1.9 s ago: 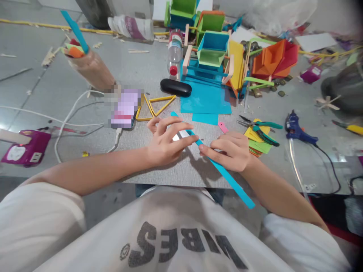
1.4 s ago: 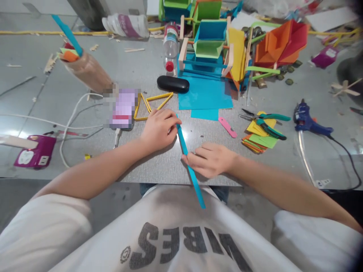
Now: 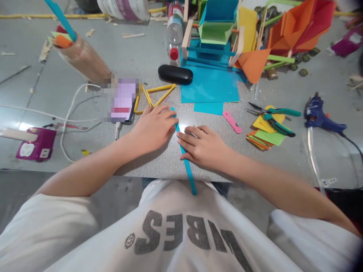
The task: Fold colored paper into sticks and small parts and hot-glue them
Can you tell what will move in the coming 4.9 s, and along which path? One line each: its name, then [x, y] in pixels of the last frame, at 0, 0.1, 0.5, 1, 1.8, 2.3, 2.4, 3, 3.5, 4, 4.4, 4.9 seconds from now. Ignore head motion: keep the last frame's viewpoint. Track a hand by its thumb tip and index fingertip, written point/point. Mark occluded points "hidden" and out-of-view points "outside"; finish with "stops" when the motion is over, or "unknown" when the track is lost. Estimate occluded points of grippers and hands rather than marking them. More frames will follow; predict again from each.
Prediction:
folded blue paper strip: [184, 153] [184, 152] [184, 153] [184, 153] [185, 153] [189, 151] [194, 149] [193, 139] [193, 135] [192, 147] [185, 155] [195, 138]
left hand: [173, 127]/[180, 126] [176, 139]/[183, 134] [178, 154]/[179, 123] [177, 156]/[183, 129] [177, 159]/[182, 134] [174, 130]/[179, 118] [175, 133]/[184, 129] [171, 146]/[167, 147] [190, 142]/[187, 140] [200, 143]/[191, 149] [198, 144]/[188, 151] [202, 146]/[196, 150]
right hand: [180, 156]/[178, 141] [180, 156]/[179, 141] [180, 156]/[179, 143] [179, 157]/[180, 142] [180, 155]/[190, 146] [185, 151]/[187, 147] [191, 149]/[192, 147] [198, 144]/[198, 146] [194, 136]/[196, 141] [195, 129]/[206, 133] [195, 125]/[205, 132] [231, 91]/[233, 105]

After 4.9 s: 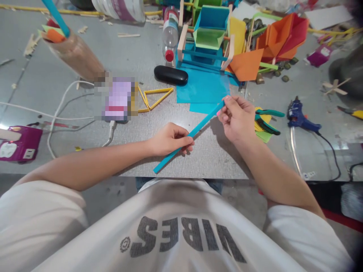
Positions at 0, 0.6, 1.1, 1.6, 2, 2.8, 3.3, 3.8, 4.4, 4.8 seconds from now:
folded blue paper strip: [191, 136] [189, 136] [196, 130] [194, 129] [194, 127] [194, 128] [194, 128] [194, 129] [194, 129] [192, 133]
left hand: [198, 143]/[192, 148] [196, 138]/[194, 143] [194, 139]/[188, 139] [193, 139]/[187, 139] [194, 133]/[187, 135] [195, 129]/[186, 135] [191, 130]/[187, 137] [193, 134]/[189, 133] [186, 128]/[187, 127] [191, 135]/[186, 139]
right hand: [224, 92]/[226, 105] [189, 131]/[195, 135] [190, 135]/[195, 137] [189, 133]/[198, 137] [185, 133]/[196, 139] [184, 134]/[198, 142] [185, 133]/[199, 140] [186, 133]/[198, 140] [185, 135]/[199, 141] [184, 137]/[197, 140]

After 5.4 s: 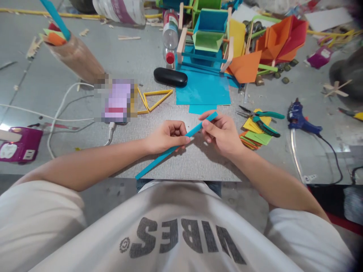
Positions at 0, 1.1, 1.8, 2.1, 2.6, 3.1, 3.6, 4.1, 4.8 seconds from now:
folded blue paper strip: [178, 145] [167, 148] [167, 149] [167, 149] [166, 150] [164, 151] [164, 151] stops
left hand: [197, 141]/[182, 140] [195, 137]/[184, 134] [196, 137]/[184, 134] [194, 136]/[184, 134] [193, 136]/[184, 133] [195, 142]/[189, 134] [196, 136]/[192, 138] [193, 137]/[195, 140] [193, 134]/[196, 137]
right hand: [201, 122]/[200, 121] [194, 128]/[195, 126] [200, 124]/[197, 125] [203, 119]/[196, 125] [200, 125]/[196, 124] [200, 132]/[197, 125] [196, 126]/[199, 129] [198, 130]/[205, 132] [245, 95]/[244, 103]

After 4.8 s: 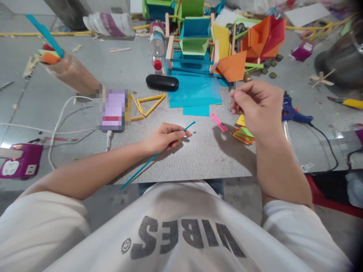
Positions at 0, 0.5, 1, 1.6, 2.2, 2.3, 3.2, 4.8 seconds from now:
dark blue hot glue gun: [291, 112] [292, 112] [273, 120] [235, 136] [235, 132] [235, 132] [236, 132] [291, 110]
left hand: [188, 134]/[192, 137] [189, 135]/[192, 137] [190, 136]/[192, 138] [191, 142]/[194, 143] [192, 144]/[194, 144] [192, 144]/[194, 144] [191, 144]/[194, 144] [186, 127]/[193, 135]
right hand: [232, 94]/[233, 101] [294, 122]/[303, 106] unknown

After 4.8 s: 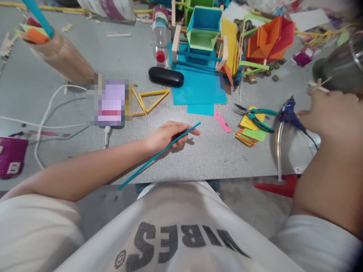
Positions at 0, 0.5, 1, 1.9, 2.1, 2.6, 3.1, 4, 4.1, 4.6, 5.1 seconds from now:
folded blue paper strip: [161, 153] [159, 152] [157, 149] [164, 148] [164, 148] [163, 149] [163, 150] [167, 147] [169, 145] [168, 149] [202, 124]
left hand: [192, 127]/[199, 134] [188, 131]/[190, 144] [185, 127]/[180, 137] [188, 125]/[179, 141] [189, 126]/[180, 141] [187, 125]/[177, 140] [188, 126]/[178, 141] [189, 130]/[179, 142] [188, 130]/[179, 141] [188, 128]/[183, 140] [195, 142]/[192, 157]
right hand: [281, 103]/[296, 90] [188, 132]/[190, 129] [198, 100]/[200, 108] [198, 107]/[196, 119] [190, 117]/[192, 121] [209, 95]/[207, 114] [190, 118]/[191, 123] [198, 106]/[199, 119] [207, 98]/[205, 115] [190, 114]/[193, 114] [231, 77]/[231, 98]

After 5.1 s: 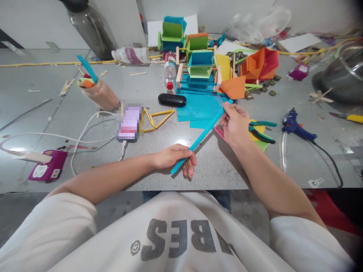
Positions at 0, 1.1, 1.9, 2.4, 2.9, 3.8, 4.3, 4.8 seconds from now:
folded blue paper strip: [202, 137] [191, 146] [249, 126] [253, 126] [243, 120] [208, 138] [193, 136] [194, 126]
stack of blue paper sheets: [200, 110] [200, 110] [200, 110] [205, 110] [206, 110] [204, 102] [206, 98] [209, 95]
left hand: [195, 152]/[194, 167] [195, 152]/[198, 158] [176, 120]/[176, 113] [185, 117]/[184, 118] [192, 122]/[191, 121] [186, 111]/[190, 111] [183, 107]/[189, 106] [186, 99]/[189, 97]
right hand: [223, 99]/[227, 114] [188, 130]/[198, 139] [236, 125]/[229, 124] [235, 125]/[232, 123] [229, 120]/[224, 115] [202, 142]/[201, 138] [194, 136]/[186, 131] [195, 129]/[189, 122]

